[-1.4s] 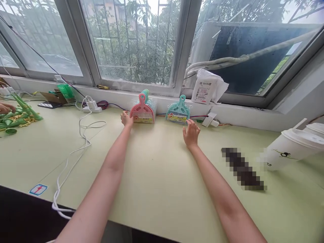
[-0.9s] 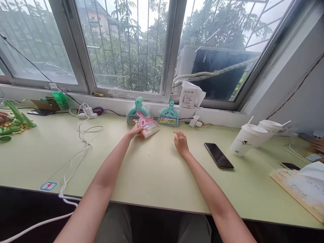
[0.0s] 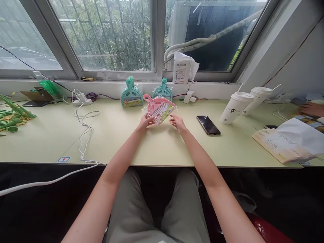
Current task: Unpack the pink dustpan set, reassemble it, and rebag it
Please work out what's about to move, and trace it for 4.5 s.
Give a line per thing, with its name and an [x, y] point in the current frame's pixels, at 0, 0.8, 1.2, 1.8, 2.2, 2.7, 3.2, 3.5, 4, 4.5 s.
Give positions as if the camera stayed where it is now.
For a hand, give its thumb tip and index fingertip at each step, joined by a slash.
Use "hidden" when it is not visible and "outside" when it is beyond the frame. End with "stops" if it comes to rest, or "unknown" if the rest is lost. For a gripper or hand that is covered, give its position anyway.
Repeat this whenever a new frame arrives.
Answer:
pink dustpan: [160, 109] [165, 116] [168, 114] [156, 116] [162, 119] [165, 116] [170, 115] [167, 113] [156, 121] [157, 124]
pink hand brush: [158, 107] [164, 115] [167, 113] [154, 116] [161, 119] [165, 113] [166, 114] [165, 113] [178, 116] [180, 124]
colorful label card: [165, 115] [175, 120] [176, 119] [180, 118] [197, 116] stops
clear plastic bag: [158, 109] [149, 104] [129, 115] [126, 114] stops
left hand: [157, 116]/[154, 113] [139, 110]/[143, 113] [123, 111]/[115, 109] [144, 112]/[147, 111] [152, 112]/[156, 113] [161, 115]/[161, 108] [160, 111]/[164, 106] [160, 112]/[161, 104] [147, 116]/[148, 113] [146, 115]/[146, 117]
right hand: [171, 114]/[170, 116] [175, 111]/[177, 114] [176, 111]/[178, 114] [187, 114]/[183, 116] [177, 115]/[175, 114] [169, 111]/[166, 111] [172, 109]/[170, 112] [170, 108]/[168, 110] [183, 111]/[181, 113] [182, 117]/[182, 118]

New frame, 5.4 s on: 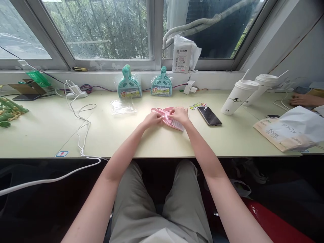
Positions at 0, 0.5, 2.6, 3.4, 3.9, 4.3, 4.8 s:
pink dustpan: [168, 117] [169, 117] [148, 107] [145, 107] [149, 106] [157, 104] [157, 103]
pink hand brush: [169, 117] [169, 116] [147, 107] [144, 106] [148, 106] [155, 102] [155, 101]
colorful label card: [197, 106] [197, 106] [176, 110] [169, 114] [170, 112] [161, 110] [161, 109]
left hand: [162, 117]/[158, 123] [158, 117]/[161, 117] [143, 106]/[143, 104] [140, 104]/[139, 102] [146, 105]/[144, 102] [156, 106]/[155, 102] [155, 111]/[152, 100]
right hand: [170, 115]/[170, 115] [164, 115]/[164, 115] [184, 111]/[179, 110] [175, 114]/[167, 115] [172, 111]/[171, 109] [157, 113]/[159, 104] [162, 107]/[170, 99]

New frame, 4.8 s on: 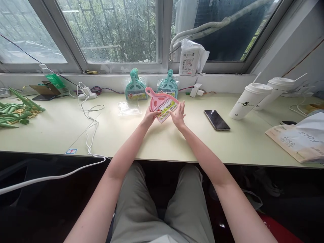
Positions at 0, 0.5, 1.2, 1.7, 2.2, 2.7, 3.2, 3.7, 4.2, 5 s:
pink dustpan: [163, 105] [168, 107] [172, 110] [172, 114] [168, 117] [167, 115] [165, 108] [167, 102] [168, 99] [174, 96]
pink hand brush: [160, 103] [166, 106] [170, 109] [170, 113] [166, 116] [165, 114] [163, 106] [164, 100] [166, 97] [172, 94]
colorful label card: [167, 111] [174, 111] [179, 113] [178, 114] [175, 116] [174, 115] [170, 112] [171, 108] [173, 105] [176, 105]
clear plastic bag: [130, 108] [130, 108] [142, 109] [144, 112] [143, 110] [144, 107] [152, 94] [155, 86] [161, 91] [173, 95]
left hand: [161, 113]/[158, 102] [143, 103]/[146, 103] [154, 114]/[152, 108] [153, 117]/[154, 115] [147, 116]/[150, 113] [145, 108]/[149, 105] [154, 105]/[157, 105] [148, 98]/[149, 94] [162, 104]/[163, 101] [166, 105]/[168, 101]
right hand: [168, 110]/[177, 101] [171, 110]/[175, 108] [178, 113]/[179, 109] [178, 114]/[179, 110] [176, 116]/[176, 113] [173, 115]/[174, 111] [168, 110]/[173, 108] [170, 107]/[173, 107] [172, 106]/[175, 105] [177, 105]/[180, 101]

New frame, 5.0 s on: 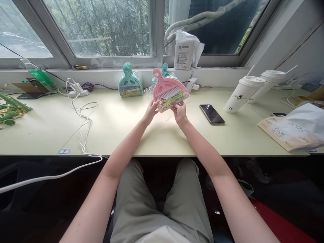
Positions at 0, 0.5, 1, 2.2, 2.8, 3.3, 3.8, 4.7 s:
pink dustpan: [169, 91] [168, 92] [157, 97] [162, 97] [164, 97] [164, 97] [165, 96] [160, 90]
pink hand brush: [167, 89] [166, 90] [155, 96] [160, 95] [162, 96] [162, 95] [163, 95] [158, 89]
colorful label card: [172, 101] [171, 100] [161, 107] [168, 106] [168, 107] [168, 107] [168, 107] [165, 100]
clear plastic bag: [168, 89] [167, 90] [157, 99] [161, 99] [163, 99] [164, 99] [165, 98] [160, 92]
left hand: [162, 100]/[163, 96] [160, 101]/[163, 99] [149, 104]/[149, 100] [156, 101]/[155, 97] [158, 106]/[157, 99] [160, 107]/[157, 98] [160, 108]/[157, 96] [155, 103]/[150, 92]
right hand: [172, 100]/[175, 96] [171, 100]/[174, 96] [171, 103]/[171, 105] [170, 105]/[173, 99] [170, 108]/[173, 104] [171, 106]/[173, 103] [178, 100]/[179, 100] [175, 97]/[175, 98]

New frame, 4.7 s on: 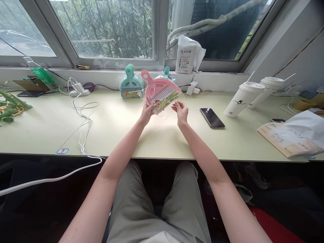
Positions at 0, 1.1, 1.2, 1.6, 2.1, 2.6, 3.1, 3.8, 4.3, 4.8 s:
pink dustpan: [161, 92] [166, 95] [166, 95] [166, 96] [165, 97] [166, 96] [165, 96] [159, 98] [161, 101] [165, 103]
pink hand brush: [159, 91] [165, 94] [165, 94] [164, 95] [164, 95] [164, 95] [163, 94] [157, 96] [160, 99] [164, 100]
colorful label card: [166, 102] [169, 105] [169, 105] [169, 106] [168, 106] [168, 105] [167, 105] [161, 105] [163, 109] [165, 110]
clear plastic bag: [161, 94] [166, 96] [166, 97] [166, 97] [165, 98] [166, 98] [165, 97] [159, 99] [162, 102] [165, 104]
left hand: [157, 105]/[152, 94] [161, 107]/[157, 95] [161, 107]/[158, 95] [161, 107]/[159, 99] [161, 107]/[159, 98] [162, 107]/[159, 98] [159, 108]/[157, 97] [152, 106]/[153, 100] [156, 110]/[157, 105] [155, 104]/[159, 105]
right hand: [176, 100]/[176, 101] [169, 105]/[173, 102] [169, 104]/[173, 102] [168, 105]/[173, 104] [168, 107]/[172, 104] [167, 107]/[172, 103] [169, 105]/[171, 103] [175, 105]/[173, 105] [177, 104]/[174, 102] [176, 106]/[175, 105]

